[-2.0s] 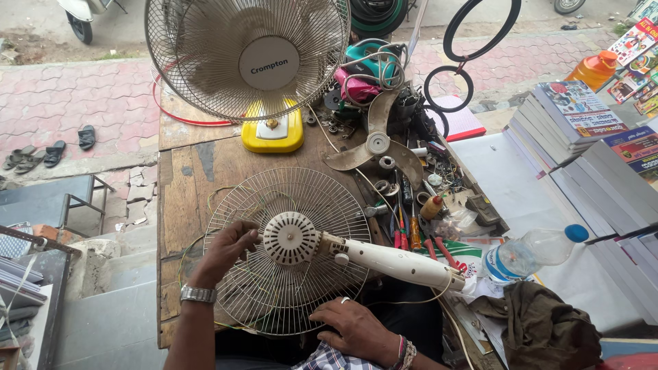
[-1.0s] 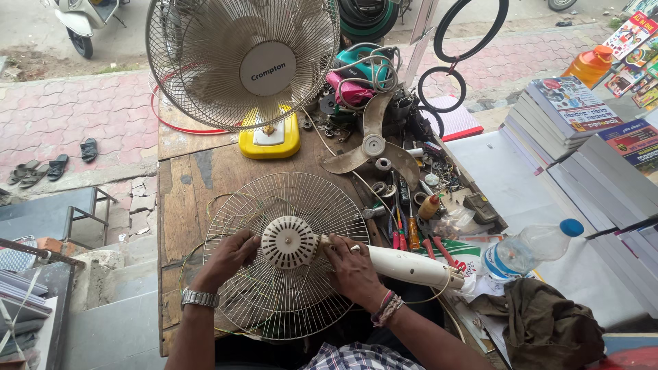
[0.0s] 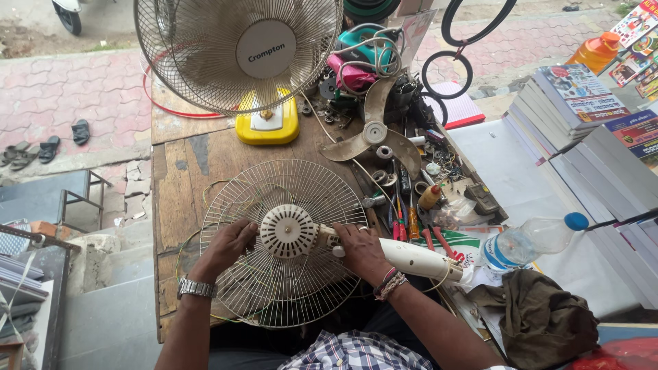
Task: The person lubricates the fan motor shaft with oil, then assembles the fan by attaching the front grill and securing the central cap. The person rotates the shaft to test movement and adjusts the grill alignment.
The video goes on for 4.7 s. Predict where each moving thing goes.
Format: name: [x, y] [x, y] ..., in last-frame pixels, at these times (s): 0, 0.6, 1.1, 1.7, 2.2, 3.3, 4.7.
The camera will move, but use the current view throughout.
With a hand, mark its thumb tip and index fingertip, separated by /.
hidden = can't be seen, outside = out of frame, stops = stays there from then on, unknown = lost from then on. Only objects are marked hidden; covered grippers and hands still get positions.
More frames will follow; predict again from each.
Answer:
white and red fan with wire grill: [288, 236] [290, 235] [290, 233] [281, 226] [284, 217] [293, 217] [297, 214]
left hand: [259, 219]/[260, 238] [260, 214]/[263, 236] [220, 291]/[212, 302] [184, 326]/[177, 261] [280, 269]/[261, 246] [222, 279]/[211, 271] [291, 210]/[289, 210]
right hand: [337, 255]/[335, 221] [341, 250]/[333, 219] [338, 250]/[336, 228] [323, 243]/[313, 213] [323, 239]/[305, 229] [398, 225]/[382, 228] [307, 218]/[305, 205]

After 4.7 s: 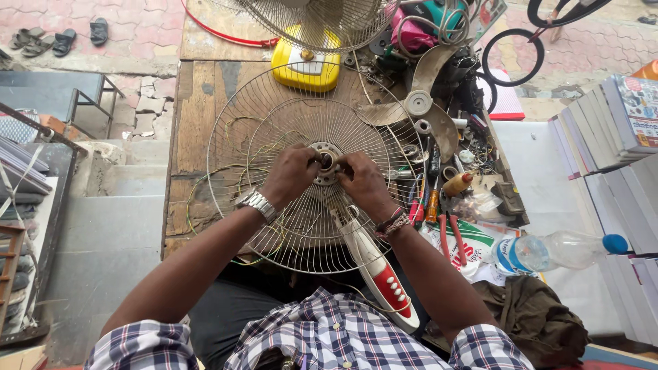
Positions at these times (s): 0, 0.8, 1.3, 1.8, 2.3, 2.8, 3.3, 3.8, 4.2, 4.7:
left hand: [320, 163]/[317, 163] [326, 160]/[318, 159] [340, 142]/[334, 142] [326, 156]/[320, 157] [326, 159]/[317, 160] [336, 157]/[323, 155] [333, 138]/[325, 141] [328, 154]/[328, 151] [327, 138]/[317, 141] [329, 153]/[326, 150]

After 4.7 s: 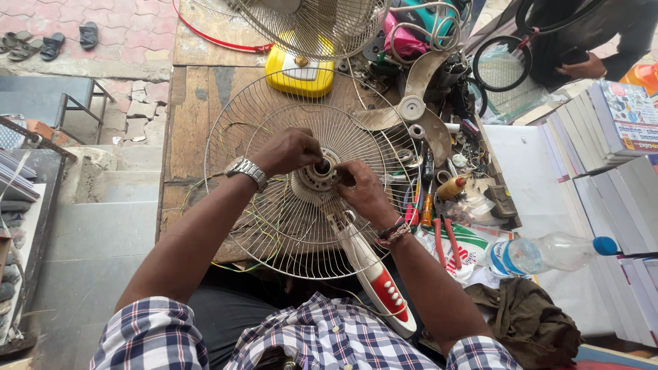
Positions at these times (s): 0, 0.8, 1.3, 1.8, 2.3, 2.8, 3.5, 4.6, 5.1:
left hand: [325, 160]/[322, 157] [343, 163]/[339, 161] [317, 177]/[316, 181] [347, 141]/[341, 145] [289, 203]/[275, 204] [98, 197]/[85, 191] [189, 170]/[178, 156] [221, 196]/[223, 183] [221, 194]/[222, 183]
right hand: [332, 186]/[334, 168] [327, 190]/[330, 168] [333, 185]/[337, 167] [327, 190]/[329, 170] [335, 188]/[337, 172] [337, 188]/[339, 170] [330, 174]/[328, 155] [321, 171]/[314, 160] [322, 168]/[319, 161]

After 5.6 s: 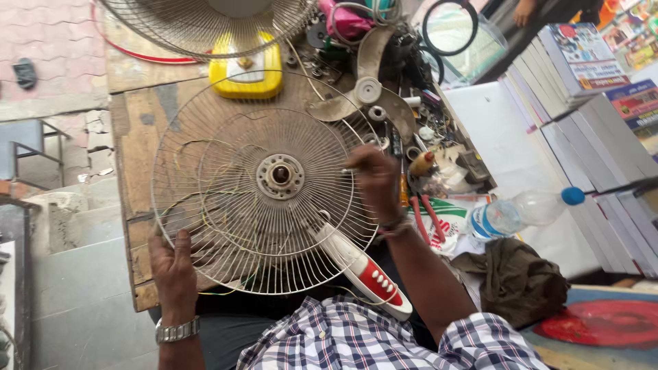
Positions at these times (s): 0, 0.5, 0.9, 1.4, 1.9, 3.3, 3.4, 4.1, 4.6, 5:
small oil bottle with red nozzle: [422, 164] [422, 164] [436, 154] [328, 159] [310, 156] [422, 165] stops
left hand: [184, 233]/[168, 218] [205, 244]/[195, 230] [197, 244]/[185, 227] [186, 246]/[182, 228] [184, 243]/[179, 226] [275, 193]/[266, 185] [280, 187]/[272, 175] [286, 160]/[280, 165] [286, 132]/[279, 135] [3, 256]/[14, 246]
right hand: [356, 161]/[350, 164] [413, 170]/[439, 156] [421, 150]/[444, 141] [341, 164]/[332, 150] [318, 157]/[312, 149] [418, 169]/[454, 139] [430, 170]/[469, 142] [383, 196]/[394, 175] [356, 217]/[362, 197] [346, 205]/[339, 201]

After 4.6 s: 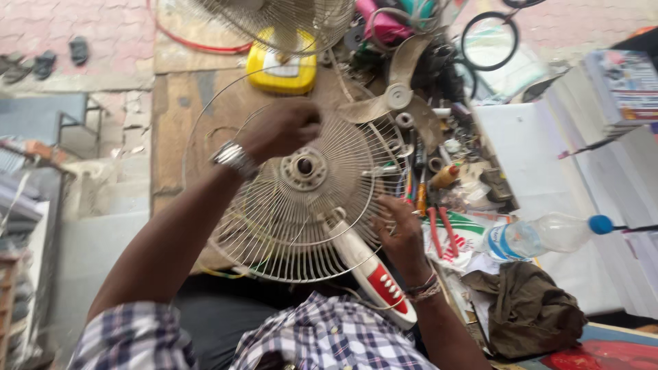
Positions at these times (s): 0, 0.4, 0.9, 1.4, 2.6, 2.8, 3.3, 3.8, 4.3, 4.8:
left hand: [313, 127]/[307, 129] [43, 210]/[53, 203] [200, 216]/[196, 202] [201, 213]/[198, 198] [204, 215]/[201, 200] [203, 217]/[200, 198] [205, 210]/[196, 191] [206, 215]/[200, 198] stops
right hand: [371, 218]/[381, 199] [363, 206]/[357, 200] [299, 174]/[299, 167] [303, 172]/[301, 165] [296, 165]/[304, 162] [295, 165]/[302, 158] [291, 168]/[307, 160] [303, 162]/[299, 152] [302, 167]/[308, 162] [299, 169]/[297, 158]

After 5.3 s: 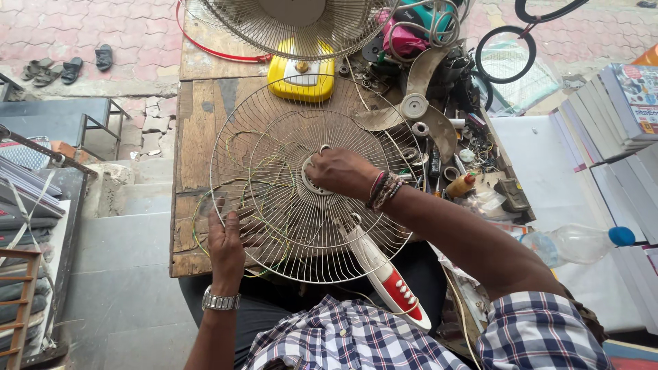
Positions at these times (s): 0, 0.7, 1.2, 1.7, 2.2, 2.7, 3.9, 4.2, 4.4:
white and red fan with wire grill: [322, 177] [323, 175] [323, 176] [323, 176] [322, 177] [323, 176] [337, 157] stops
left hand: [232, 214]/[225, 198] [232, 213]/[226, 197] [232, 212]/[226, 196] [231, 215]/[227, 199] [229, 216]/[227, 202] [246, 231]/[243, 209] [268, 220]/[259, 193] [252, 231]/[240, 199] [253, 238]/[223, 217]
right hand: [319, 173]/[324, 168] [317, 172]/[327, 165] [317, 169]/[324, 167] [322, 169]/[322, 167] [337, 162]/[334, 145] [421, 210]/[419, 196] [417, 212]/[420, 194] [425, 219]/[438, 204] [431, 235]/[458, 218]

